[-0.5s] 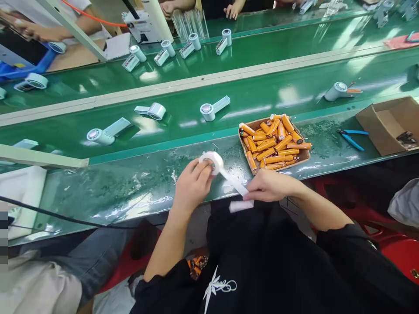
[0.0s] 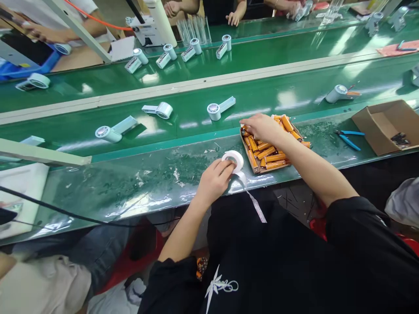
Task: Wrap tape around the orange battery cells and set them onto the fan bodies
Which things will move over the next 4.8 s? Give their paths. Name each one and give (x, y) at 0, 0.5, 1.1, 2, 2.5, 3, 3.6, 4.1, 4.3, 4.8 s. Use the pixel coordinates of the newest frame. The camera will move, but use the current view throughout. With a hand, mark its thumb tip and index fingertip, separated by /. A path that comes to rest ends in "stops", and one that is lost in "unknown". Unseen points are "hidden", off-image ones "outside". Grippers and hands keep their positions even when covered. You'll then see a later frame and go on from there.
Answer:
white tape roll: (232, 160) (243, 165) (248, 177) (249, 179) (241, 187) (229, 178) (215, 167) stops
orange battery cell: hidden hidden (261, 160) (260, 169) (340, 117) (306, 96) (285, 87) (276, 93) (273, 95) (271, 105)
light blue fan body: (219, 109) (219, 109) (219, 109) (219, 109) (219, 109) (250, 97) (256, 106) (260, 109) stops
left hand: (227, 173)/(236, 167) (239, 174)/(246, 170) (240, 188)/(252, 184) (241, 188)/(253, 186) (235, 196)/(240, 196) (250, 106)/(248, 103) (245, 116)/(251, 114) (253, 114)/(255, 114) (256, 111)/(257, 110) (260, 103)/(260, 103)
right hand: (248, 128)/(240, 121) (249, 135)/(240, 131) (263, 167)/(264, 166) (258, 175)/(254, 165) (322, 130)/(337, 113) (298, 111)/(314, 84) (277, 101)/(283, 85) (269, 101)/(277, 92) (269, 104)/(271, 94) (270, 113)/(265, 106)

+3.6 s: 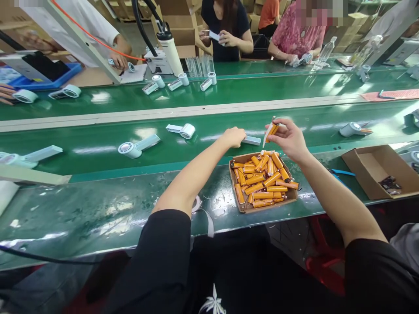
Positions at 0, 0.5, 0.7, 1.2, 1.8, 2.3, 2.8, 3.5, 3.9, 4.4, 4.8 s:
white tape roll: (195, 203) (195, 203) (195, 203) (195, 203) (195, 203) (195, 203) (188, 202) (196, 212) (212, 219) (221, 220) (227, 223)
orange battery cell: (273, 130) (266, 130) (264, 132) (263, 138) (265, 137) (267, 136) (301, 130) stops
orange battery cell: (240, 194) (240, 194) (240, 194) (240, 194) (240, 194) (240, 194) (240, 194) (240, 194) (240, 194) (241, 199) (246, 217)
light blue fan body: (247, 140) (252, 142) (253, 141) (254, 140) (258, 141) (258, 137) (292, 130) stops
left hand: (238, 145)/(244, 143) (246, 144)/(248, 143) (249, 140)/(250, 140) (254, 134)/(253, 134) (257, 134)/(257, 134) (241, 150)/(243, 145) (187, 211)/(193, 207) (193, 220)/(202, 215) (208, 225)/(218, 222) (214, 227)/(225, 225) (218, 230)/(228, 229)
right hand: (266, 140)/(273, 125) (260, 135)/(269, 127) (260, 138)/(263, 128) (262, 144)/(258, 137) (260, 148)/(255, 141) (273, 130)/(273, 134) (236, 211)/(232, 204) (237, 209)/(234, 198) (245, 195)/(232, 187) (242, 201)/(239, 193) (244, 213)/(234, 206)

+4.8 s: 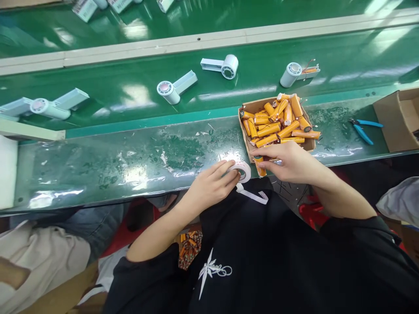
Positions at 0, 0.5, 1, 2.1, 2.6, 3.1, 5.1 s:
white tape roll: (240, 172) (244, 167) hidden hidden hidden hidden (205, 155)
orange battery cell: (260, 167) (266, 147) (317, 116) (357, 124) (315, 71) (311, 73) hidden
light blue fan body: (223, 66) (223, 66) (223, 66) (282, 71) (288, 80) (291, 81) (304, 74)
left hand: (231, 179)/(240, 178) (236, 177)/(251, 173) unknown
right hand: (258, 162)/(247, 157) (266, 145)/(262, 130) (303, 126)/(319, 102) (349, 132)/(366, 120) (309, 73)/(310, 61) (307, 72)/(312, 57) (301, 88)/(301, 82)

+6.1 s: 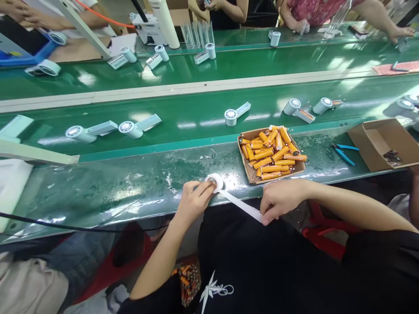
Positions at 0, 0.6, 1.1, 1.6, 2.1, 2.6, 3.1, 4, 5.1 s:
white tape roll: (214, 183) (229, 190) (230, 191) (236, 195) (241, 195) (242, 189) (226, 189) (208, 177) (208, 177)
orange battery cell: (245, 141) (246, 137) (245, 180) (242, 185) (247, 185) (261, 169) (362, 140) (350, 173) (261, 110)
light blue fan body: (235, 114) (235, 114) (235, 114) (235, 114) (235, 114) (235, 114) (235, 114) (260, 118) (254, 121)
left hand: (211, 188)/(216, 186) (223, 193)/(229, 192) (224, 194)/(232, 194) (228, 199)/(240, 200) (234, 201)/(240, 202) (236, 198)/(250, 197) (227, 201)/(235, 199) (251, 126)/(253, 124) (255, 116)/(255, 117)
right hand: (261, 223)/(267, 221) (241, 140)/(243, 138) (236, 187)/(235, 175) (240, 191)/(231, 179) (248, 193)/(239, 178) (256, 176)/(255, 159) (351, 145)/(358, 133) (342, 178)/(355, 169) (262, 124)/(258, 118)

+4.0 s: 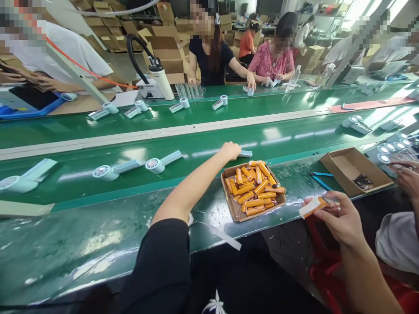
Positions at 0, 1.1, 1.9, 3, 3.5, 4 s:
orange battery cell: (316, 206) (239, 149) hidden (256, 155) stops
left hand: (236, 159)/(237, 157) (239, 150)/(239, 151) (245, 148)/(244, 148) (195, 197)/(199, 191) (184, 228)/(192, 225) (187, 230)/(193, 229)
right hand: (313, 209)/(324, 199) (244, 158)/(240, 153) (244, 162)/(243, 160) (290, 171)/(288, 172) (226, 236)/(221, 219) (236, 275)/(233, 270)

